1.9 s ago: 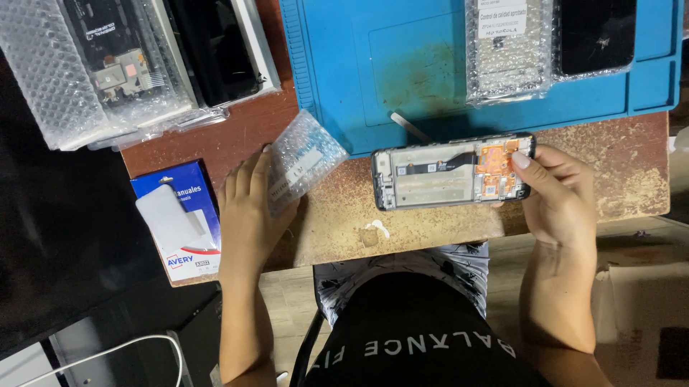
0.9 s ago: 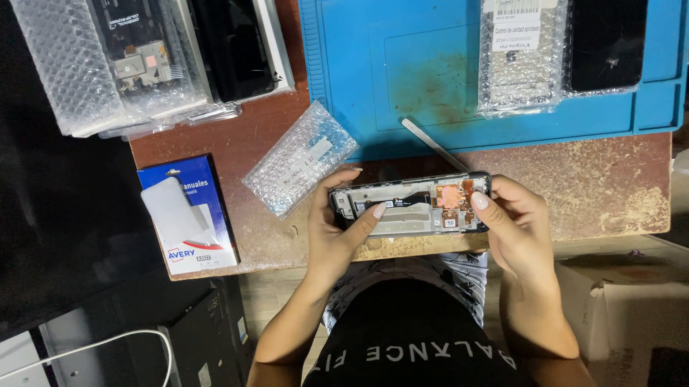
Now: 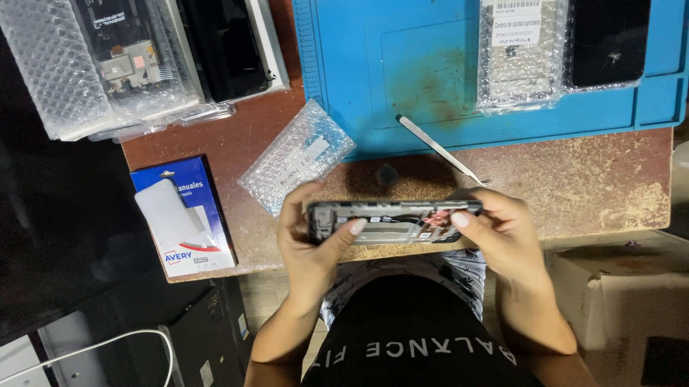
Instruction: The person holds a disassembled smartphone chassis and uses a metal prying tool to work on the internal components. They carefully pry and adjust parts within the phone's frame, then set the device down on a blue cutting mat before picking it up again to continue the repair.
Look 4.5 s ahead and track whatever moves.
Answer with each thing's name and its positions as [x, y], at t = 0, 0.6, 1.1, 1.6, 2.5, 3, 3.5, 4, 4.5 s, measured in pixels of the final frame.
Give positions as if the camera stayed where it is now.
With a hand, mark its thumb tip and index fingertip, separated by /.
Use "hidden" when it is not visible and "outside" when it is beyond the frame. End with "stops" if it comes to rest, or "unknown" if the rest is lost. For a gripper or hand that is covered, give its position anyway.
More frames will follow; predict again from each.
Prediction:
disassembled smartphone chassis: [395, 223] [339, 206] [343, 219] [350, 229] [338, 235] [337, 235] [337, 237] [338, 238] [346, 245]
small metal prying pick: [386, 174] [386, 174] [381, 174] [385, 201] [395, 267] [398, 275] [390, 272] [384, 263] [384, 260]
left hand: [364, 225]/[322, 189] [331, 191]/[317, 169] [337, 202]/[335, 181] [365, 228]/[344, 192] [350, 227]/[327, 200] [350, 228]/[328, 199] [350, 229]/[328, 201] [352, 232]/[334, 203] [360, 240]/[344, 212]
right hand: [454, 212]/[449, 204] [376, 264]/[366, 240] [382, 189]/[393, 164] [383, 190]/[395, 200] [415, 266]/[408, 277] [414, 275]/[424, 287] [413, 274]/[409, 266] [407, 268]/[409, 262] [410, 263]/[413, 263]

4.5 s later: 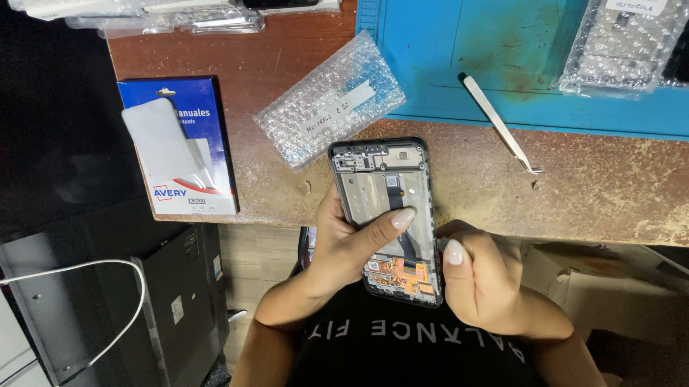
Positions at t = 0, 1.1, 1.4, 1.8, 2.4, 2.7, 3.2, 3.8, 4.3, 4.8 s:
disassembled smartphone chassis: [388, 217] [382, 223] [382, 223] [393, 232] [381, 224] [377, 224] [391, 227] [356, 219] [366, 225] [367, 229]
small metal prying pick: [444, 245] [442, 250] [447, 270] [452, 257] [442, 263] [438, 261] [446, 240] [451, 280] [446, 287] [444, 279]
left hand: [406, 215]/[390, 179] [403, 223]/[384, 189] [400, 223]/[382, 184] [413, 236]/[396, 198] [406, 227]/[392, 193] [401, 230]/[383, 196] [412, 232]/[389, 192] [374, 220]/[344, 171] [387, 228]/[363, 177] [389, 230]/[368, 181]
right hand: [457, 249]/[453, 248] [452, 254]/[453, 250] [454, 275]/[443, 261] [462, 260]/[457, 255] [451, 268]/[451, 260] [445, 265]/[445, 260] [455, 245]/[456, 246] [458, 279]/[452, 298] [451, 291]/[442, 285] [449, 285]/[442, 275]

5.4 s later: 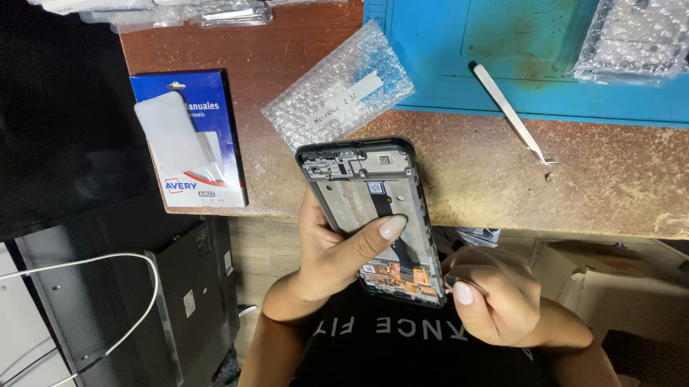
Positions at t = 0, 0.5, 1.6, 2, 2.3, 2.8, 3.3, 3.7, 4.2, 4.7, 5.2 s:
disassembled smartphone chassis: [372, 219] [380, 221] [393, 222] [401, 228] [388, 221] [406, 236] [397, 232] [395, 227] [420, 249] [418, 247] [415, 245]
small metal prying pick: [454, 282] [457, 278] [458, 269] [462, 260] [453, 257] [511, 224] [494, 235] [477, 261] [476, 271] [476, 281] [472, 281]
left hand: [395, 222]/[372, 173] [404, 227]/[382, 181] [416, 225]/[400, 183] [420, 231]/[400, 191] [409, 221]/[385, 179] [425, 239]/[405, 192] [417, 233]/[395, 189] [412, 225]/[387, 178] [434, 245]/[436, 195] [436, 247]/[426, 201] [434, 249]/[420, 202]
right hand: [460, 287]/[456, 275] [463, 282]/[459, 276] [464, 274]/[465, 269] [469, 264]/[470, 257] [461, 263]/[464, 262] [512, 227]/[495, 237] [490, 242]/[486, 260] [479, 269]/[465, 263] [465, 270]/[462, 265] [477, 285]/[477, 283] [477, 285]/[478, 283]

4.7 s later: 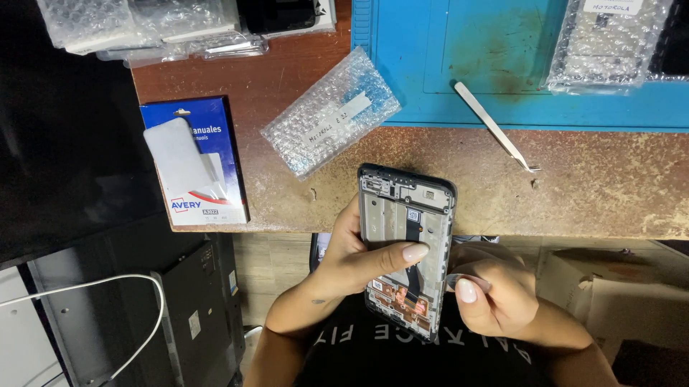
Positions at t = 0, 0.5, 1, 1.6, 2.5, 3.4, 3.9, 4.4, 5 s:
disassembled smartphone chassis: [405, 249] [401, 248] [400, 247] [406, 251] [379, 230] [390, 237] [381, 225] [388, 243] [390, 247]
small metal prying pick: [462, 281] [457, 281] [454, 255] [460, 226] [429, 248] hidden hidden [464, 187] [452, 262]
left hand: [421, 249]/[411, 206] [419, 251]/[405, 208] [421, 251]/[405, 208] [428, 255]/[422, 212] [399, 230]/[376, 192] [412, 240]/[393, 204] [404, 227]/[390, 192] [407, 243]/[390, 202] [410, 247]/[392, 209]
right hand: [462, 284]/[464, 283] [461, 283]/[464, 283] [461, 258]/[465, 263] [469, 231]/[471, 230] [438, 257]/[439, 255] [443, 205]/[450, 216] [434, 221]/[443, 235] [471, 188]/[467, 213] [450, 265]/[449, 263]

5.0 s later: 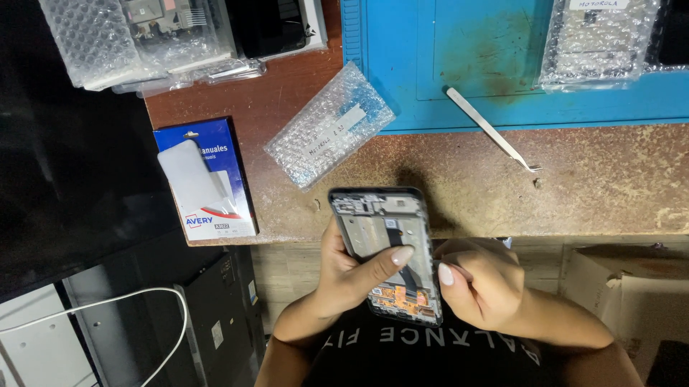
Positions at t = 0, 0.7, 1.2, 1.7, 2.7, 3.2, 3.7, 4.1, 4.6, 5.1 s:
disassembled smartphone chassis: [386, 254] [401, 264] [402, 268] [404, 271] [411, 283] [414, 285] [415, 282] [413, 289] [417, 286] [421, 284]
small metal prying pick: [448, 267] [446, 298] [460, 242] [454, 310] [481, 283] [484, 290] [484, 265] [486, 274] [489, 286] [506, 274]
left hand: [406, 253]/[387, 217] [419, 266]/[405, 228] [415, 278]/[409, 234] [417, 277]/[414, 231] [422, 296]/[427, 247] [427, 297]/[424, 258] [428, 294]/[436, 259] [423, 308]/[422, 269] [430, 301]/[433, 265] [429, 307]/[431, 274]
right hand: [444, 270]/[446, 268] [447, 307]/[451, 292] [468, 258]/[459, 235] [462, 330]/[471, 293] [491, 290]/[489, 282] [492, 296]/[491, 296] [497, 265]/[496, 272] [447, 277]/[447, 264] [466, 290]/[479, 279] [503, 287]/[493, 270]

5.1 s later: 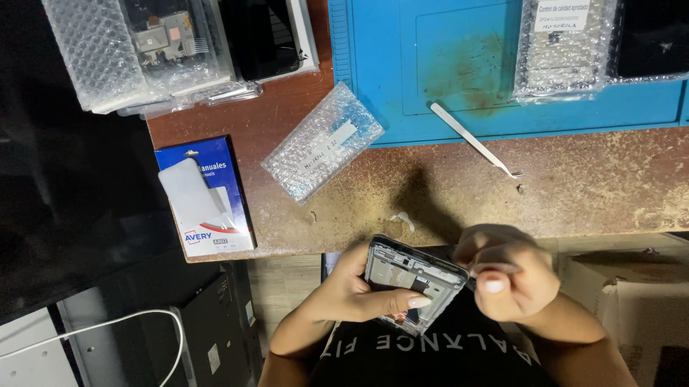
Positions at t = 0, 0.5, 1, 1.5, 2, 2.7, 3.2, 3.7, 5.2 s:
disassembled smartphone chassis: [413, 283] [424, 287] [417, 270] [421, 272] [403, 259] [418, 253] [384, 246] [386, 247] [391, 246]
small metal prying pick: [490, 268] [482, 275] [489, 281] [474, 275] hidden hidden [429, 270] hidden hidden
left hand: [422, 304]/[422, 274] [429, 304]/[425, 283] [395, 280]/[402, 258] [405, 277]/[402, 262] [416, 270]/[398, 247] [461, 293]/[418, 200] [439, 286]/[414, 194] [439, 327]/[429, 210] [450, 326]/[437, 211]
right hand: [487, 279]/[479, 265] [485, 283]/[459, 275] [492, 287]/[484, 277] [479, 282]/[484, 275] [443, 258]/[466, 264] [432, 267]/[464, 274] [429, 267]/[452, 276] [435, 269]/[472, 283] [440, 270]/[473, 284]

